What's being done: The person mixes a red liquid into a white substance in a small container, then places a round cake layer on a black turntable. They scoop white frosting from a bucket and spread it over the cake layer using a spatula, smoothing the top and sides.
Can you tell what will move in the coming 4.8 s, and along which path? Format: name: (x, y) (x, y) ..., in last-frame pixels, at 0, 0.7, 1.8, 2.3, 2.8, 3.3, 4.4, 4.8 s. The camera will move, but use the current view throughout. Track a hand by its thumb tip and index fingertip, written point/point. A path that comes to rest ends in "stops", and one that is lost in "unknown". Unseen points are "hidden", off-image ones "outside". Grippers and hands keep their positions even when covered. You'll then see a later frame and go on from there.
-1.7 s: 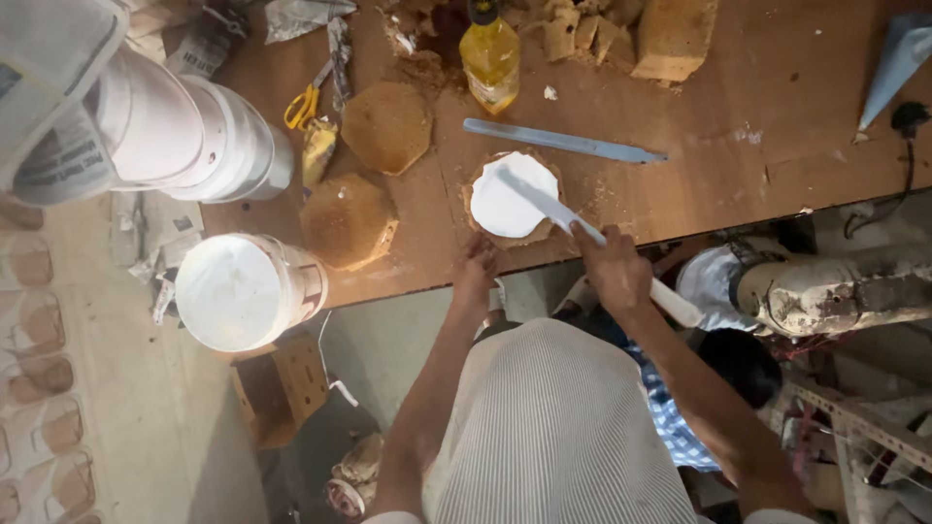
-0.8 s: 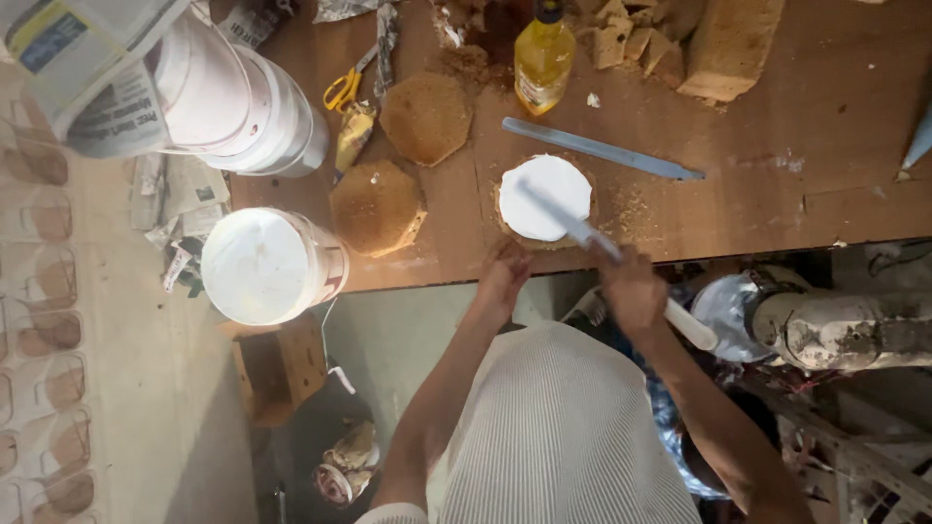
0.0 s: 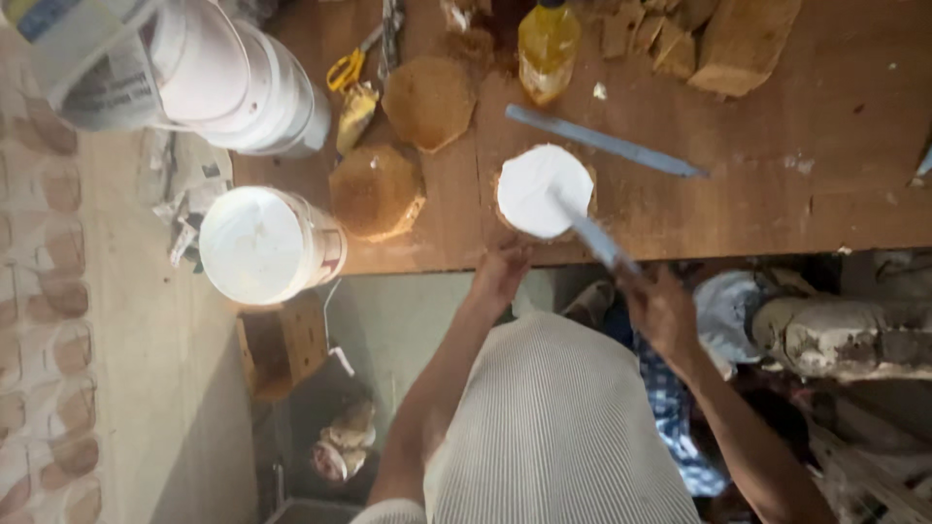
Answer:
long metal spatula with white handle: (629, 274) (594, 265) (635, 258) (626, 253) (694, 272) (858, 219) outside (738, 208)
red syrup bottle: hidden hidden hidden hidden hidden hidden outside (630, 188)
left hand: (517, 254)/(515, 239) (514, 253)/(515, 237) (413, 133)/(381, 132) (434, 119)/(394, 124) (551, 127)/(515, 109) outside outside (547, 169)/(559, 209)
right hand: (626, 285)/(623, 265) (594, 271)/(595, 256) (633, 284)/(643, 262) (621, 277)/(634, 256) (688, 284)/(703, 264) (841, 236)/(866, 222) (914, 222)/(931, 204) (730, 231)/(743, 209)

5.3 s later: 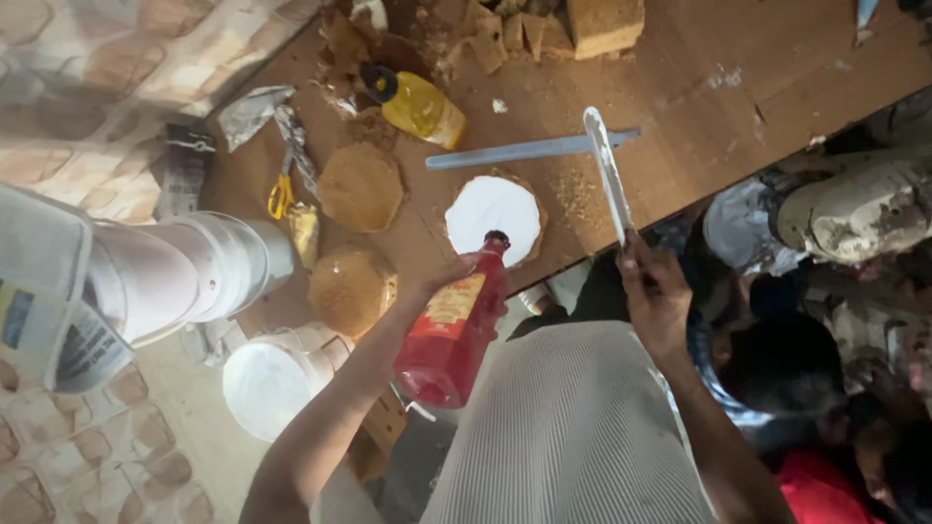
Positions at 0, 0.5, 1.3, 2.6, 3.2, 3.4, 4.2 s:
long metal spatula with white handle: (629, 245) (598, 253) (596, 282) (569, 296) (456, 296) (493, 298) (558, 271)
red syrup bottle: (456, 323) (453, 329) (435, 302) (297, 128) (273, 134) stops
left hand: (472, 261)/(492, 272) (470, 298)/(477, 272) (462, 320)/(399, 266) (325, 137)/(255, 122) (399, 247)/(429, 220) (307, 279)/(350, 228) (300, 270)/(360, 210)
right hand: (627, 260)/(633, 235) (595, 264)/(596, 239) (585, 296)/(571, 269) (561, 315)/(551, 292) (476, 327)/(448, 296) (502, 323)/(481, 296) (573, 287)/(567, 266)

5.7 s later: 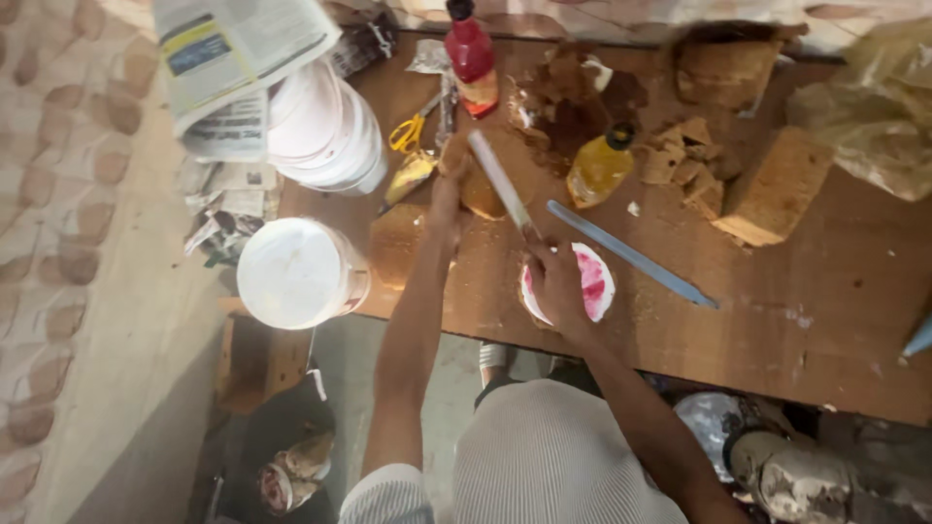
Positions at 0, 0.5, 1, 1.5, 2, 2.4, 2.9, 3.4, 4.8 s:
long metal spatula with white handle: (532, 236) (650, 333) (708, 339) (703, 337) (700, 365) (702, 352) (697, 386) (650, 389) (641, 318)
octagonal brown cake layer: (492, 175) (513, 210) (587, 291) (596, 290) (601, 293) (587, 291) (587, 291) (567, 294) (481, 159)
left hand: (467, 162)/(470, 152) (494, 192)/(500, 182) (566, 276)/(567, 268) (558, 293)/(550, 258) (559, 293)/(562, 261) (603, 308)/(606, 279) (605, 323)/(620, 298) (549, 306)/(513, 282) (586, 278)/(591, 247)
right hand: (530, 258)/(530, 232) (652, 362)/(656, 332) (704, 372)/(719, 345) (704, 366)/(713, 340) (702, 383)/(709, 363) (703, 376)/(713, 358) (702, 401)/(701, 385) (647, 379)/(644, 380) (645, 314)/(644, 324)

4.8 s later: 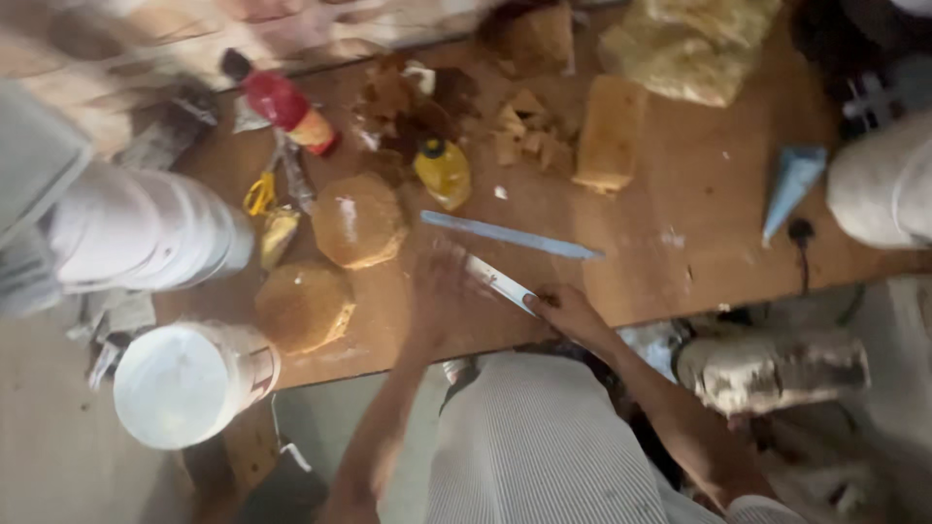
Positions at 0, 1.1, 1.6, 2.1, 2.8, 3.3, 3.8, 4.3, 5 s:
long metal spatula with white handle: (536, 304) (762, 203) stops
small white lidded bucket with yellow label: hidden outside outside (803, 128) (751, 128) (728, 83) (774, 48) stops
round black cake turntable: hidden outside outside outside outside outside (887, 226) (541, 321) (504, 313)
left hand: (468, 282)/(464, 252) (646, 241)/(647, 222) (864, 69)/(856, 66) (889, 53)/(829, 56) (818, 60)/(778, 68) (757, 47)/(709, 70) (636, 234)/(646, 240) (445, 338)/(458, 323) (414, 300)/(398, 285)
right hand: (531, 301)/(536, 309) outside outside outside/(916, 112) outside (929, 30)/outside (675, 154)/(678, 144) (532, 285)/(531, 271) (577, 311)/(575, 299)

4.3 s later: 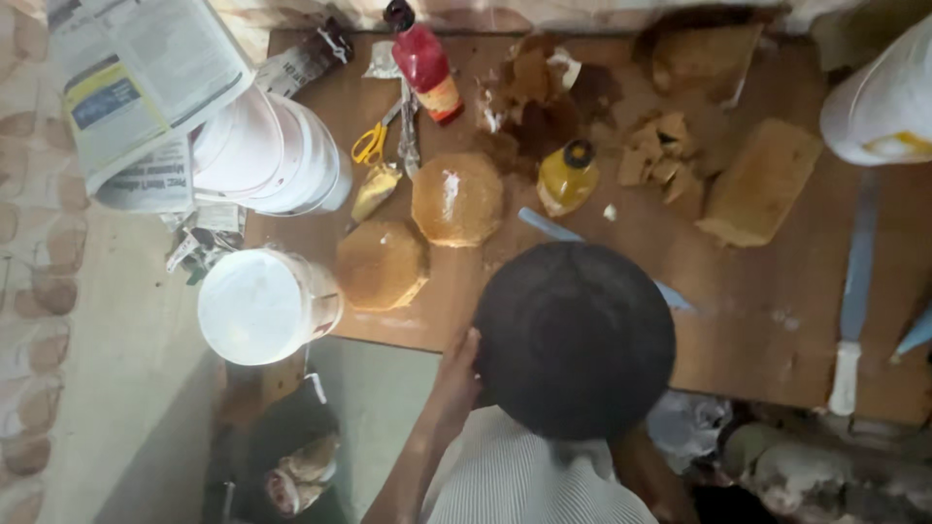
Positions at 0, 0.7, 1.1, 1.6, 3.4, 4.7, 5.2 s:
long metal spatula with white handle: (856, 291) (856, 291) (833, 294) (859, 266) (719, 437) (719, 456) (712, 469)
round black cake turntable: (574, 341) (532, 322) (531, 296) (531, 296) (575, 291) (565, 286) (569, 292)
yellow syrup bottle with black cap: (568, 178) (568, 178) (577, 169) (663, 87) (591, 244) stops
left hand: (473, 337)/(488, 323) (450, 290)/(435, 270) (583, 204)/(579, 138) (649, 121)/(629, 64) (484, 362)/(488, 348) (575, 428)/(576, 414) (542, 390)/(537, 366)
right hand: (571, 301)/(573, 286) (612, 339)/(612, 326) (822, 303)/(857, 313) (866, 298)/(871, 296) (684, 462)/(670, 405) (691, 458)/(689, 404) (684, 471)/(686, 419)

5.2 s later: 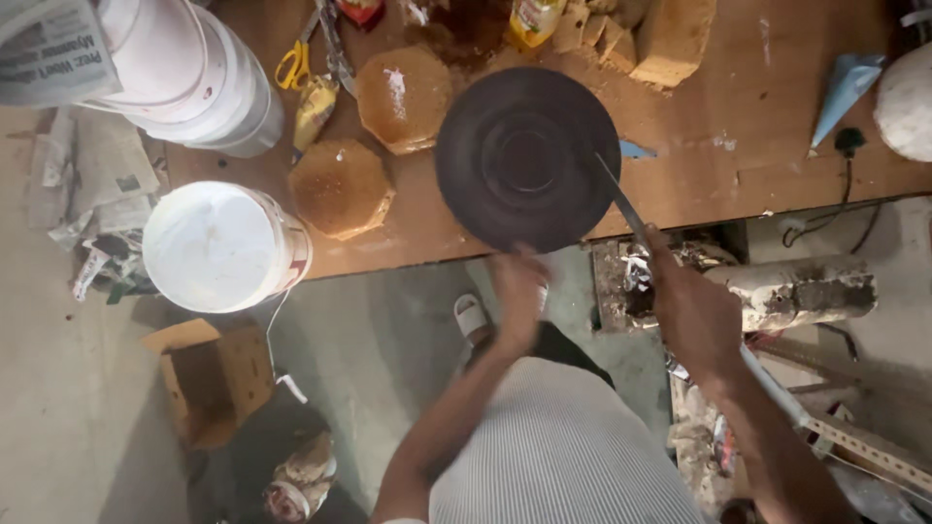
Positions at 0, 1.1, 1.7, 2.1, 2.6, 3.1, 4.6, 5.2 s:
long metal spatula with white handle: (684, 284) (690, 292) (640, 241) (608, 234) (594, 250) (531, 283) (824, 180) (806, 152)
round black cake turntable: (527, 160) (526, 158) (530, 155) (523, 155) (527, 158) (536, 144) (536, 144) (530, 126)
left hand: (518, 255)/(509, 241) (458, 206)/(452, 192) (441, 100)/(442, 99) (516, 242)/(515, 237) (441, 169)/(433, 168) (510, 282)/(533, 281) (705, 138)/(729, 117) (614, 177)/(615, 182)
right hand: (660, 274)/(655, 226) (666, 281)/(666, 238) (630, 244)/(643, 210) (606, 246)/(615, 212) (587, 249)/(592, 214) (532, 265)/(523, 228) (812, 183)/(813, 145) (799, 161)/(802, 143)

